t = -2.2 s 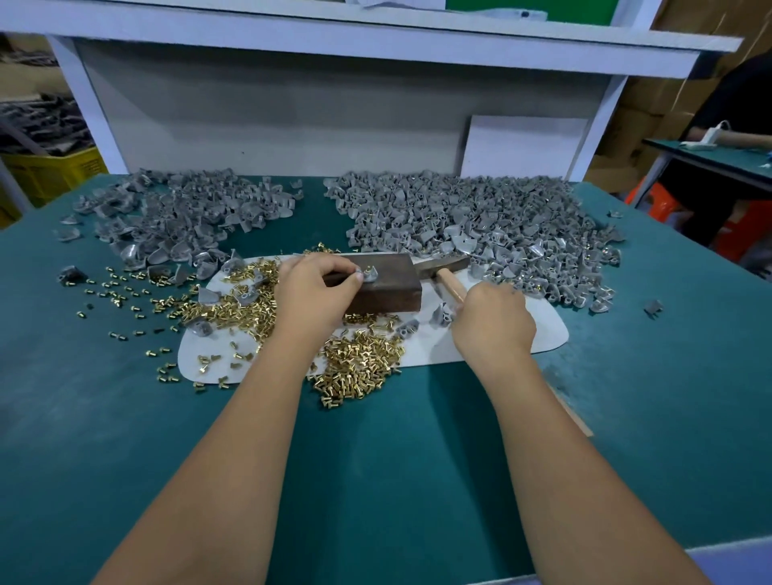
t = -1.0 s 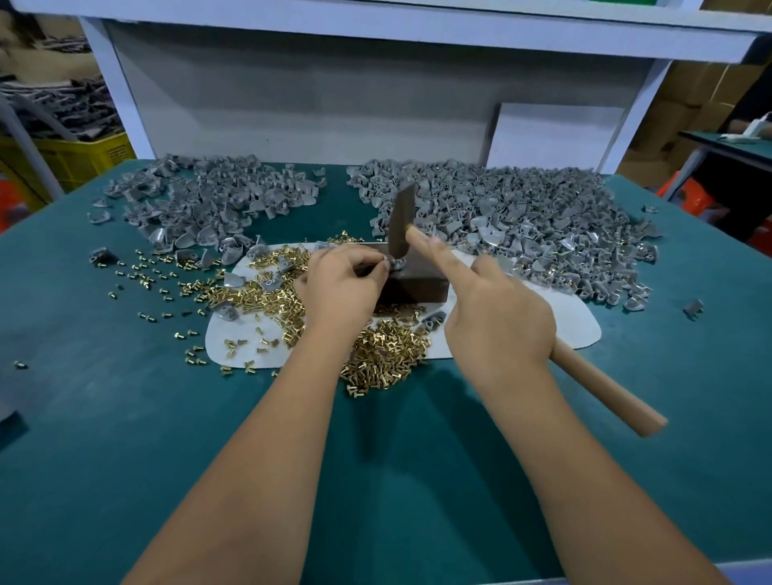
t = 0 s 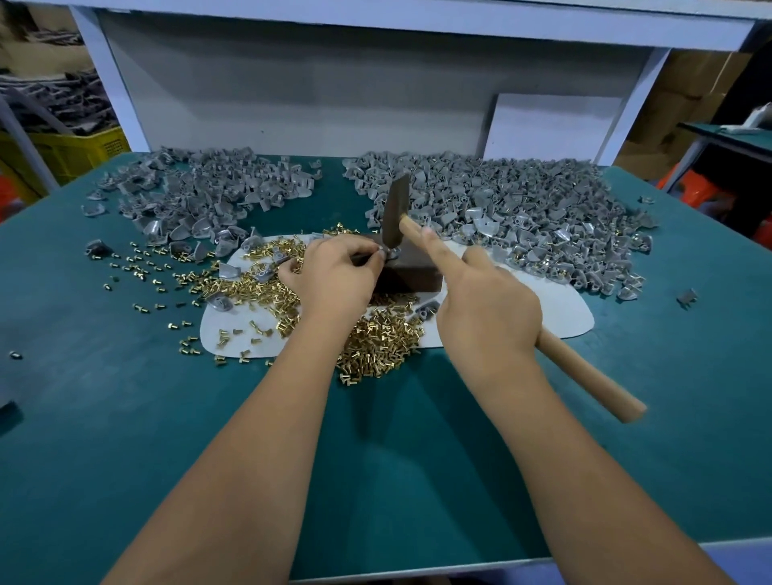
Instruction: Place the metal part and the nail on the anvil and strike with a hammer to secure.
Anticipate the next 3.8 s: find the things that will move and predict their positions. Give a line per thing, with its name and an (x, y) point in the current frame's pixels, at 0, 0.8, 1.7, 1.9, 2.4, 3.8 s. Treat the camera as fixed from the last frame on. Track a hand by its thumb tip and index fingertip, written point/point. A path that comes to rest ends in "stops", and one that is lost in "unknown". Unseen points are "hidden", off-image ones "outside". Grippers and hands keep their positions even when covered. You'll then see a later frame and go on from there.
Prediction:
wooden-handled hammer: (502, 305) (532, 312) (527, 325) stops
small gray metal part: (390, 253) (392, 255) (412, 250) (422, 257) (488, 170) hidden
left hand: (380, 246)/(383, 246) (384, 248)/(391, 254) (401, 247)/(404, 241) (413, 255)/(417, 242) (391, 245)/(401, 238) (349, 235)/(339, 216)
right hand: (459, 287)/(434, 221) (497, 293)/(502, 235) (472, 276)/(476, 257) (417, 260)/(426, 224) (464, 207)/(498, 160) (349, 282)/(347, 278)

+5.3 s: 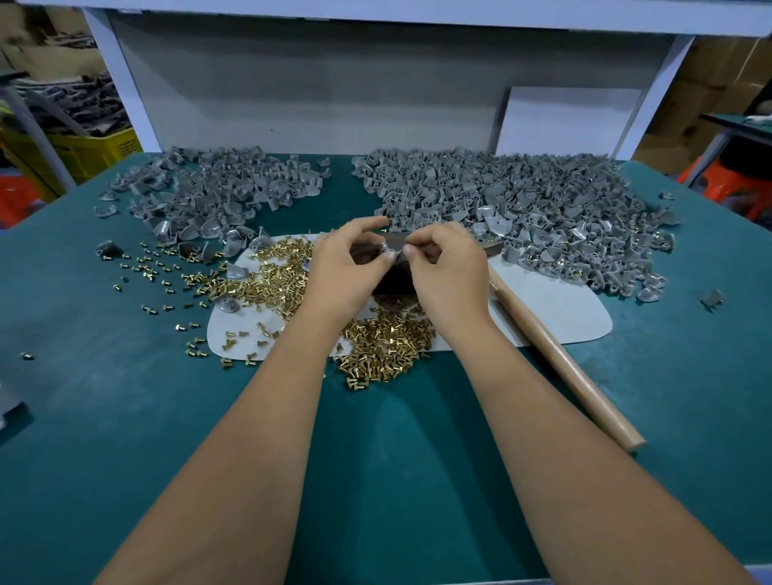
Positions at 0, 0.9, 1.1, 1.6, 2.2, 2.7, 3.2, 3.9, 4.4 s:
right hand: (409, 245)/(403, 242) (403, 246)/(397, 248) (395, 249)/(391, 252) (400, 246)/(394, 248) (398, 244)/(395, 251) (413, 233)/(395, 231) (396, 243)/(394, 243) stops

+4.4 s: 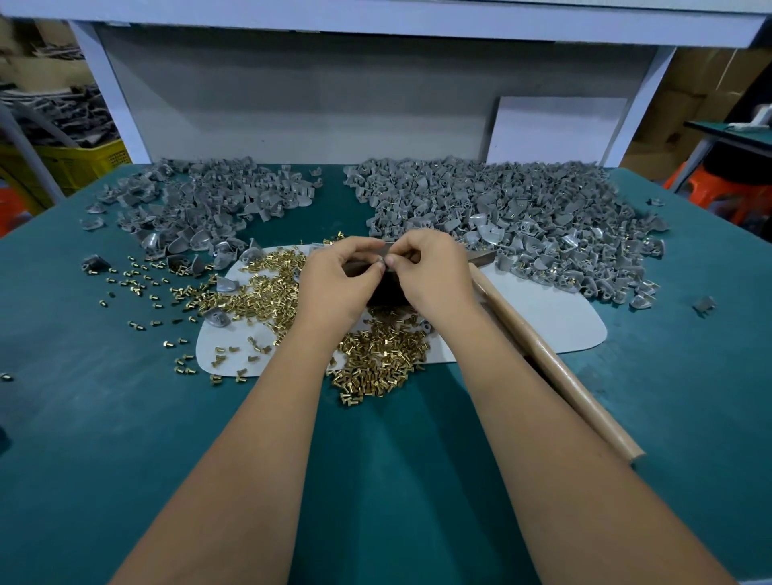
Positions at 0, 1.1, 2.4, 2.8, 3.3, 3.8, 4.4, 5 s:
wooden-handled hammer: (538, 347) (538, 347) (515, 295) (510, 302) (500, 306) (498, 303) (528, 309) (538, 342)
left hand: (383, 265)/(388, 243) (377, 258)/(385, 249) (378, 255)/(379, 254) (379, 252)/(377, 253) (380, 251)/(374, 249) (379, 250)/(375, 250) (375, 252)/(379, 253) (375, 253)/(383, 252)
right hand: (387, 254)/(386, 259) (404, 235)/(390, 245) (456, 256)/(434, 193) (445, 263)/(422, 200) (444, 275)/(413, 201) (442, 274)/(417, 200) (486, 277)/(465, 208) (390, 245)/(382, 242)

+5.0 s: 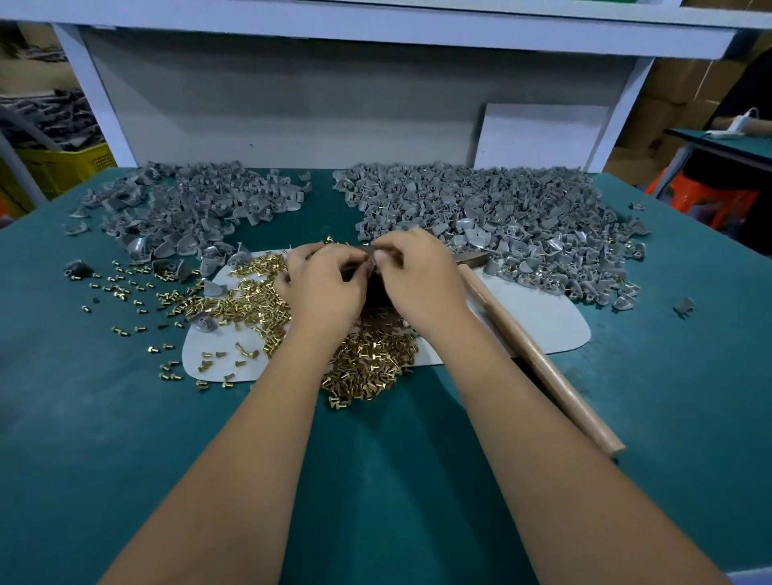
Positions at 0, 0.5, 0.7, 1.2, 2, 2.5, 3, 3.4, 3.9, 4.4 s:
right hand: (378, 248)/(370, 246) (380, 250)/(378, 259) (384, 250)/(381, 261) (382, 253)/(382, 262) (379, 253)/(376, 254) (379, 255)/(377, 263) (383, 258)/(377, 263) (389, 238)/(379, 247) (376, 249)/(375, 259) (386, 252)/(383, 263)

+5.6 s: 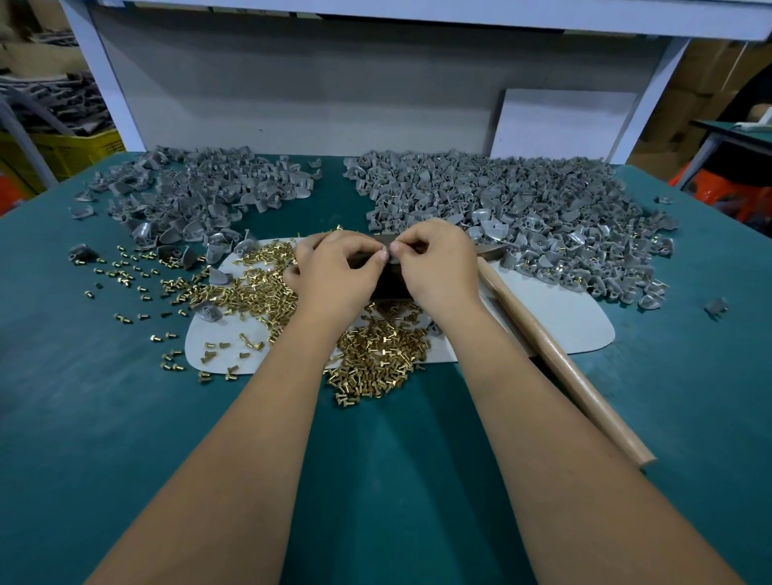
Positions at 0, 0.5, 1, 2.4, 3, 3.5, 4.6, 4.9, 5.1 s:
wooden-handled hammer: (546, 343) (546, 343) (546, 343) (531, 289) (528, 295) (518, 316) (518, 318) (554, 316) (567, 328)
right hand: (396, 241)/(389, 247) (395, 244)/(390, 253) (414, 222)/(407, 246) (458, 255)/(419, 182) (453, 258)/(418, 184) (459, 279)/(433, 197) (465, 280)/(440, 204) (508, 279)/(499, 209) (523, 280)/(533, 225)

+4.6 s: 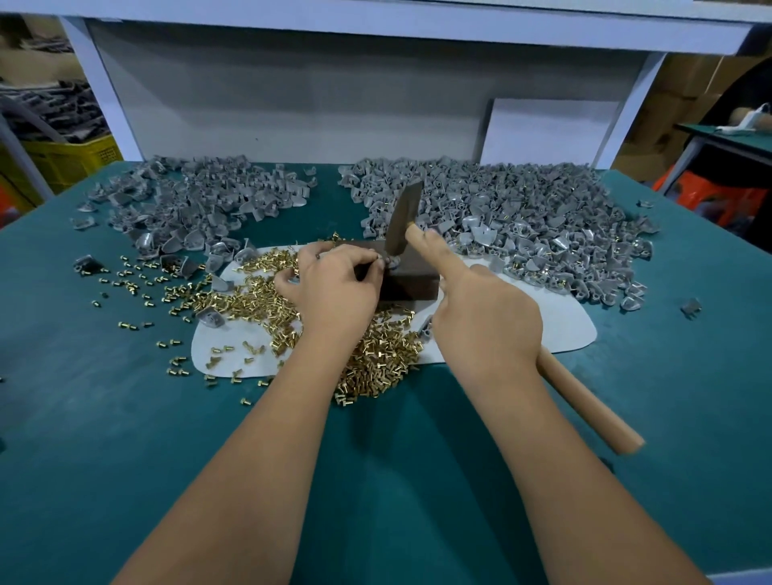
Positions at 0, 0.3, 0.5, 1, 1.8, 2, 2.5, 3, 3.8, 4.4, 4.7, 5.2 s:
wooden-handled hammer: (503, 321) (537, 319) (550, 329) (538, 341) (504, 305) (511, 309) (498, 315) (494, 318) (498, 314) (506, 309) (543, 313) (539, 339)
right hand: (455, 285)/(431, 215) (496, 284)/(486, 219) (510, 284)/(519, 232) (491, 298)/(498, 289) (470, 269)/(430, 219) (470, 277)/(434, 226) (460, 283)/(422, 232) (452, 289)/(419, 239) (435, 295)/(417, 227) (462, 279)/(436, 213) (491, 279)/(491, 213) (487, 297)/(493, 275)

